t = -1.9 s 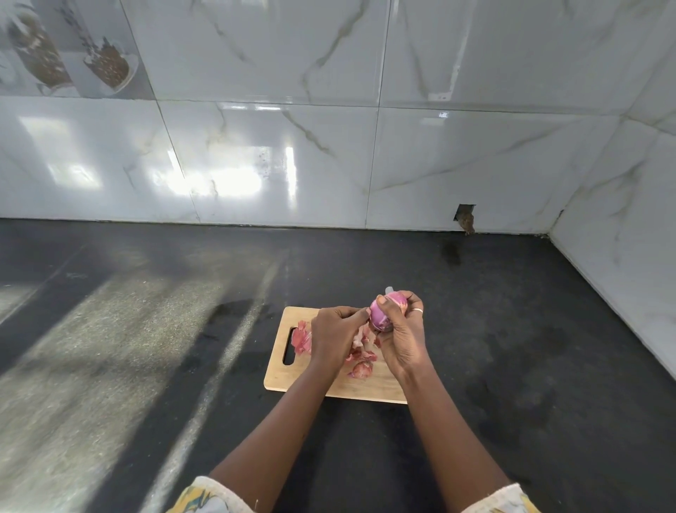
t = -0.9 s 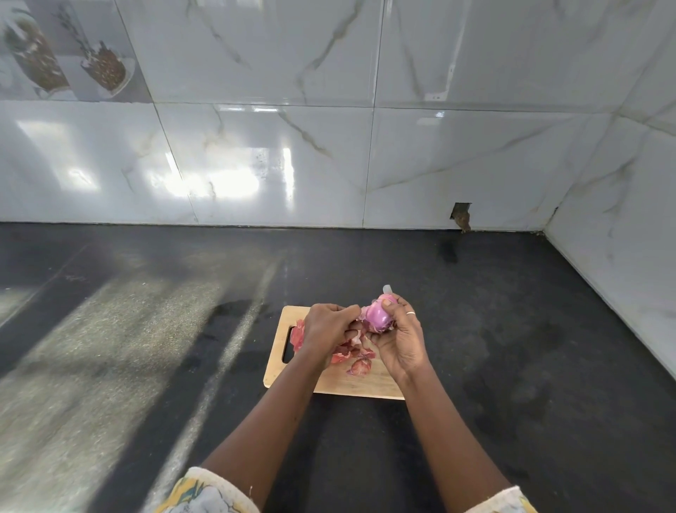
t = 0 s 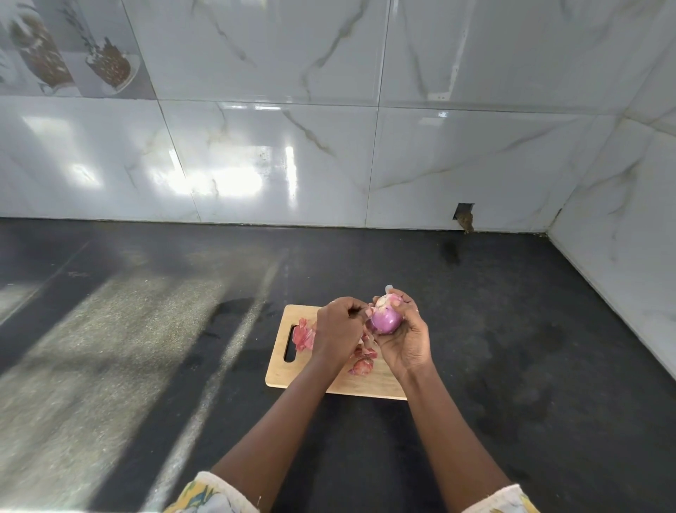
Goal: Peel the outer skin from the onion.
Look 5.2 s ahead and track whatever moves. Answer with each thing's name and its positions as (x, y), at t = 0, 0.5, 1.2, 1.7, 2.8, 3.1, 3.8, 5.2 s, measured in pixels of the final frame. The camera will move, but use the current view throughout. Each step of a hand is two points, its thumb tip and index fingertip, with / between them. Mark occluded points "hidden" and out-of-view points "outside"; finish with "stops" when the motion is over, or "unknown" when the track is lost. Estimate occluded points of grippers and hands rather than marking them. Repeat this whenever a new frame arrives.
purple onion: (386, 315) (389, 314) (382, 308) (378, 307) (363, 302) (359, 309) (354, 312) (347, 323)
left hand: (365, 306)/(366, 303) (352, 309)/(357, 310) (381, 313)/(376, 287) (371, 304)/(367, 284) (386, 318)/(366, 296) (368, 336)/(361, 295) (371, 327)/(359, 297) (359, 341)/(353, 301)
right hand: (384, 301)/(389, 288) (386, 297)/(396, 283) (377, 286)/(370, 297) (374, 285)/(375, 298) (374, 292)/(372, 296) (376, 300)/(369, 293) (374, 309)/(370, 312) (380, 321)/(366, 314)

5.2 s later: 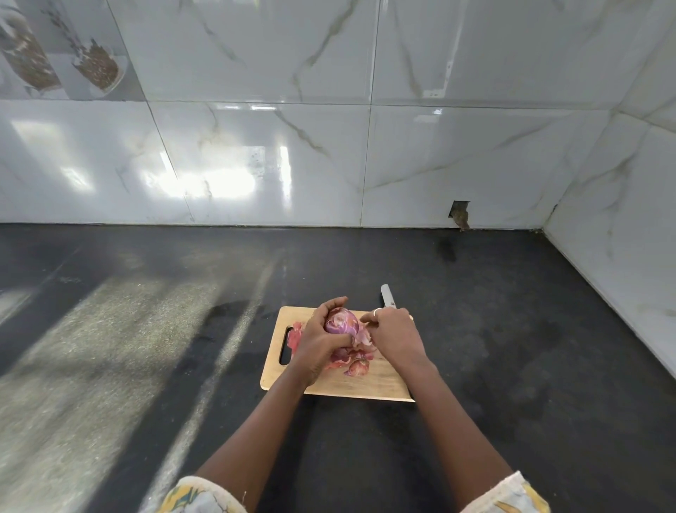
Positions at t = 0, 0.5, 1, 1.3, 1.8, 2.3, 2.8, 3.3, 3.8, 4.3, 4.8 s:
purple onion: (342, 325) (338, 316) (338, 317) (335, 313) (337, 317) (339, 317) (339, 317) (339, 314) (338, 310) stops
left hand: (355, 342)/(348, 302) (352, 337)/(342, 295) (353, 335)/(342, 294) (353, 331)/(339, 292) (354, 334)/(340, 294) (355, 334)/(342, 294) (355, 334)/(342, 294) (356, 328)/(339, 290) (355, 326)/(338, 287) (356, 323)/(338, 280) (356, 321)/(338, 281)
right hand: (375, 322)/(361, 315) (350, 322)/(350, 309) (357, 314)/(353, 311) (348, 320)/(347, 312) (351, 318)/(348, 315) (358, 314)/(353, 311) (358, 317)/(355, 308) (355, 312)/(350, 307) (357, 306)/(353, 299) (362, 304)/(357, 299) (359, 306)/(357, 308)

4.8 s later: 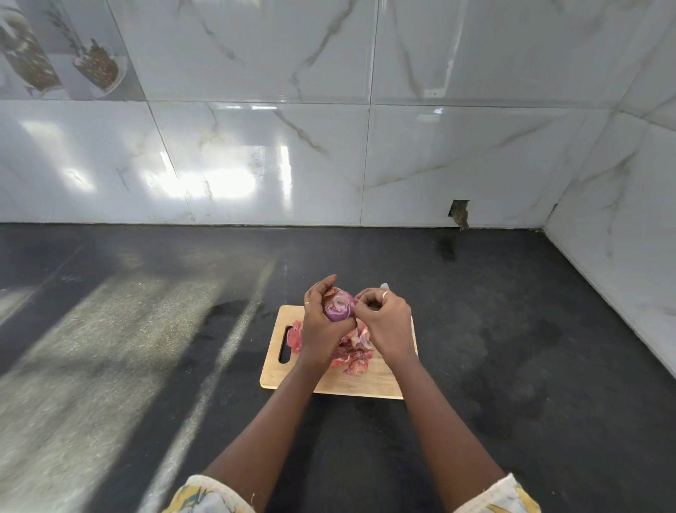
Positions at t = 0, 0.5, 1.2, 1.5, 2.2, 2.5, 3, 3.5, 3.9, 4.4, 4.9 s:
purple onion: (338, 306) (336, 303) (342, 305) (339, 311) (343, 310) (339, 308) (348, 320) (342, 319) (340, 325) (337, 322) (348, 318)
black-handled knife: (384, 287) (384, 287) (384, 287) (384, 287) (384, 287) (384, 287) (384, 287) (384, 287) (399, 337) (394, 318) (374, 326)
left hand: (355, 319)/(337, 280) (356, 314)/(339, 283) (353, 319)/(348, 287) (359, 311)/(336, 288) (359, 333)/(338, 288) (361, 331)/(341, 287) (342, 294)/(365, 307) (331, 296)/(355, 308) (341, 311)/(349, 308) (326, 305)/(346, 307) (335, 306)/(365, 312)
right hand: (358, 305)/(356, 307) (347, 302)/(349, 294) (364, 299)/(359, 299) (376, 308)/(369, 305) (351, 315)/(350, 294) (362, 301)/(353, 294) (371, 306)/(358, 304) (397, 338)/(406, 333) (395, 353)/(405, 343) (387, 319)/(382, 326) (371, 325)/(364, 344)

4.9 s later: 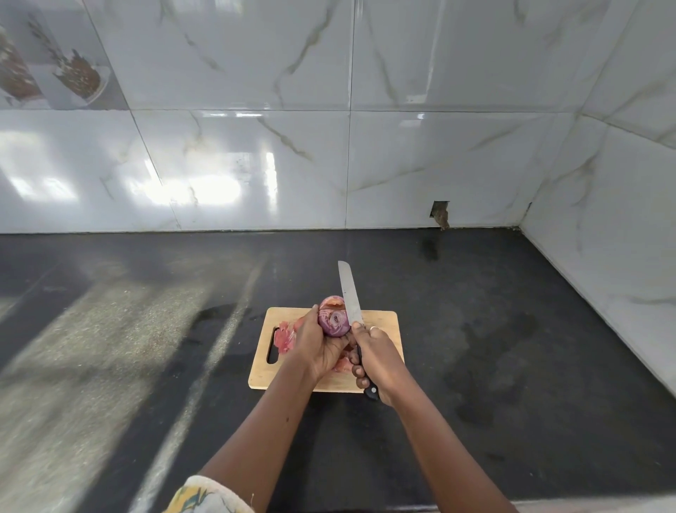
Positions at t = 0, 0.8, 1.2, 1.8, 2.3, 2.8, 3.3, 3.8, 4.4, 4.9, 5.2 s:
purple onion: (334, 316) (339, 320) (341, 325) (341, 323) (344, 327) (342, 321) (341, 312) (334, 312) (341, 308) (338, 314) (338, 325)
black-handled knife: (356, 320) (359, 321) (360, 321) (358, 319) (361, 323) (359, 322) (360, 316) (360, 298) (382, 283) (368, 285) (377, 281)
left hand: (321, 306)/(350, 310) (325, 305)/(351, 315) (327, 309)/(358, 320) (328, 308)/(361, 326) (329, 308)/(351, 326) (327, 301)/(336, 315) (328, 297)/(338, 305) (324, 295)/(346, 306) (327, 285)/(358, 309) (346, 296)/(351, 302) (335, 301)/(355, 318)
right hand: (356, 321)/(349, 341) (359, 324)/(349, 340) (360, 322)/(349, 337) (357, 324)/(348, 338) (358, 324)/(355, 340) (356, 317)/(352, 334) (355, 311)/(351, 326) (360, 320)/(352, 309) (360, 308)/(363, 301) (358, 311)/(355, 312) (355, 316)/(352, 316)

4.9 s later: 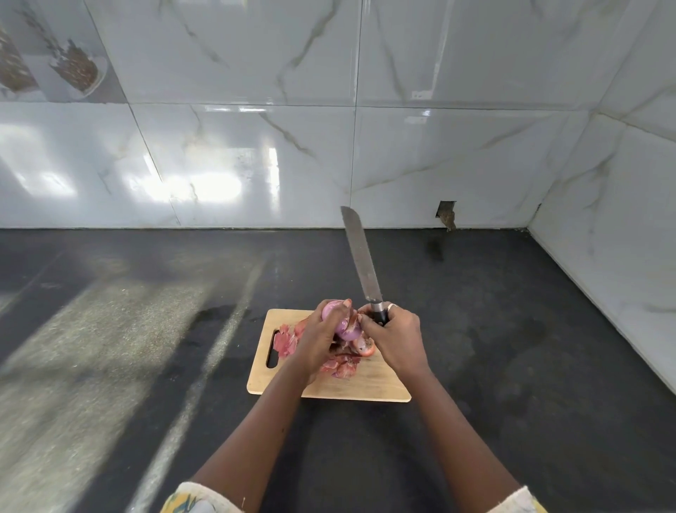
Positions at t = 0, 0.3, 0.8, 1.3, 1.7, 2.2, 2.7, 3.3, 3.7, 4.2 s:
purple onion: (340, 319) (340, 330) (327, 330) (307, 322) (314, 317) (321, 312) (328, 318) (323, 326) (312, 321) (302, 316)
black-handled knife: (372, 290) (381, 287) (375, 306) (374, 301) (381, 329) (379, 350) stops
left hand: (349, 301)/(354, 307) (337, 305)/(358, 323) (321, 306)/(342, 317) (301, 302)/(318, 313) (312, 304)/(322, 305) (322, 310)/(333, 303) (326, 303)/(333, 300) (333, 321)/(340, 318) (298, 312)/(319, 302) (287, 299)/(308, 304)
right hand: (361, 316)/(358, 318) (358, 321)/(355, 322) (352, 317)/(358, 314) (355, 315)/(356, 324) (391, 345)/(399, 341) (343, 326)/(337, 300) (363, 312)/(347, 307) (351, 298)/(348, 304) (355, 308)/(350, 310) (342, 327)/(336, 328)

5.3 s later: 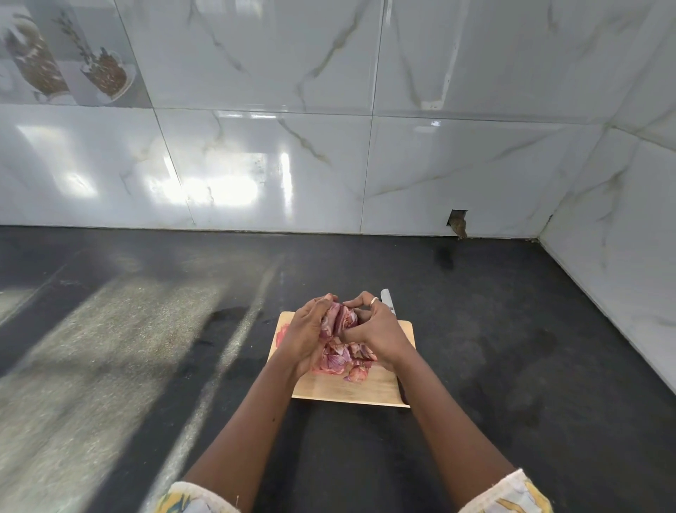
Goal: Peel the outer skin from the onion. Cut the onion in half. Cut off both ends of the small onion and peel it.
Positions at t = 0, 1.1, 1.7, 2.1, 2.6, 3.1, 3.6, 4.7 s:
purple onion: (337, 319) (303, 297) (301, 304) (305, 308) (366, 313) (368, 321) hidden (369, 327)
purple onion half: hidden (403, 306) (356, 324) (344, 325) (380, 328) (382, 331) (387, 332) (405, 333)
black-handled knife: (389, 304) (389, 304) (389, 304) (389, 304) (389, 304) (389, 304) (440, 326) (387, 312)
small unpeeled onion: (375, 347) (375, 347) (357, 350) (334, 356) stops
pile of onion peels: (339, 358) (339, 358) (325, 351) (313, 352) (307, 337) stops
left hand: (332, 296)/(342, 302) (317, 302)/(312, 282) (311, 304)/(305, 301) (315, 309)/(308, 301) (371, 320)/(366, 310) (365, 326)/(365, 308) (381, 339)/(382, 318) (296, 309)/(301, 286)
right hand: (339, 345)/(344, 316) (398, 291)/(404, 295) (358, 305)/(358, 308) (343, 308)/(345, 310) (369, 345)/(375, 328) (375, 342)/(390, 310) (395, 335)/(406, 341) (348, 342)/(363, 329)

